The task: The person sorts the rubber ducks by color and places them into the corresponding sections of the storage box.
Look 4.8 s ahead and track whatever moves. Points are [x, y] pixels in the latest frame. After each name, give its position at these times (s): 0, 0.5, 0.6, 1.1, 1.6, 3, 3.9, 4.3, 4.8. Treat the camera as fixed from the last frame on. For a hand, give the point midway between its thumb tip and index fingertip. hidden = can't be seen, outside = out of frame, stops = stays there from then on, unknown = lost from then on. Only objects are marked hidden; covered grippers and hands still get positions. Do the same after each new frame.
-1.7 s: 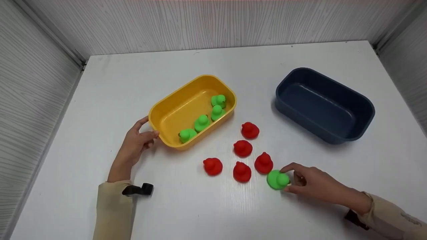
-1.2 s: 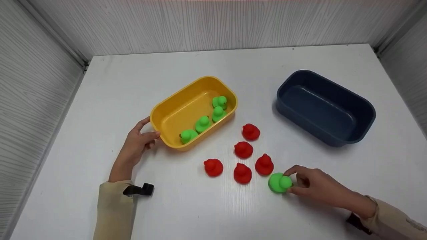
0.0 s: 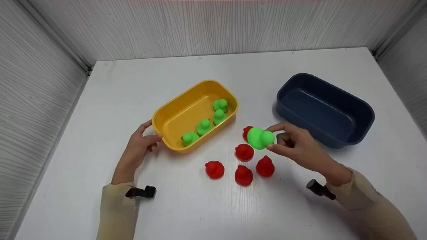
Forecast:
green rubber duck: [260, 138] [236, 121] [233, 119] [211, 102] [197, 103] [187, 120] stops
left hand: [156, 124] [156, 124] [156, 124] [156, 124] [156, 124] [155, 124] [153, 123] [143, 118] [149, 121]
right hand: [263, 138] [240, 121] [236, 117] [214, 100] [199, 101] [187, 114] [189, 107] [201, 93] [239, 76]

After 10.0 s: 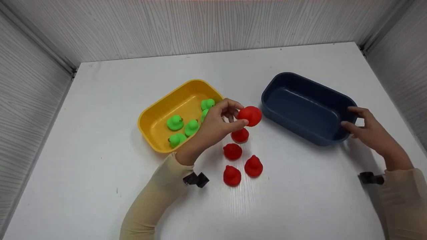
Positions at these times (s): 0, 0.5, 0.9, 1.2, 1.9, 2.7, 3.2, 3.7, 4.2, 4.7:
red rubber duck: [250, 116] [270, 99] [280, 96] [289, 93] [278, 101] [276, 106] stops
left hand: [242, 112] [262, 95] [274, 92] [283, 88] [276, 95] [271, 102] [283, 90] [280, 86] [256, 109] [237, 135]

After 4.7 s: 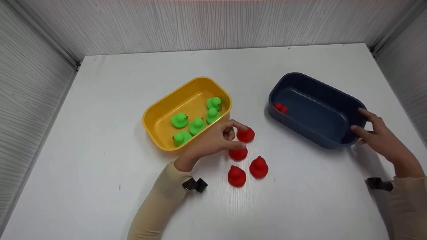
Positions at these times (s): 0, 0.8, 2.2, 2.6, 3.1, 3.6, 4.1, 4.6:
red rubber duck: [238, 153] [238, 152] [243, 141] [252, 125] [273, 105] [291, 98] [311, 102] [317, 106]
left hand: [243, 135] [235, 146] [236, 138] [245, 122] [265, 103] [284, 95] [304, 99] [311, 102]

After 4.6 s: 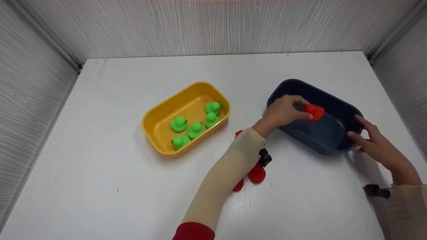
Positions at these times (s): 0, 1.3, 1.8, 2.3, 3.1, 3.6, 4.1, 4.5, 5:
red rubber duck: [314, 112] [305, 126] [304, 127] stops
left hand: [308, 109] [302, 122] [303, 121] [317, 113] [271, 110] [253, 122] [246, 128] [243, 132] [241, 134]

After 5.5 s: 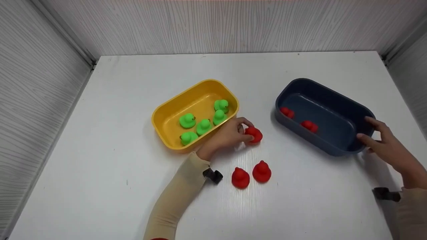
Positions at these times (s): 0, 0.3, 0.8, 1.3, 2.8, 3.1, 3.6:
red rubber duck: [254, 135] [261, 131] [281, 123] [299, 113] [355, 121] [350, 127] [343, 132]
left hand: [250, 130] [257, 126] [277, 118] [295, 107] [352, 114] [348, 120] [342, 127]

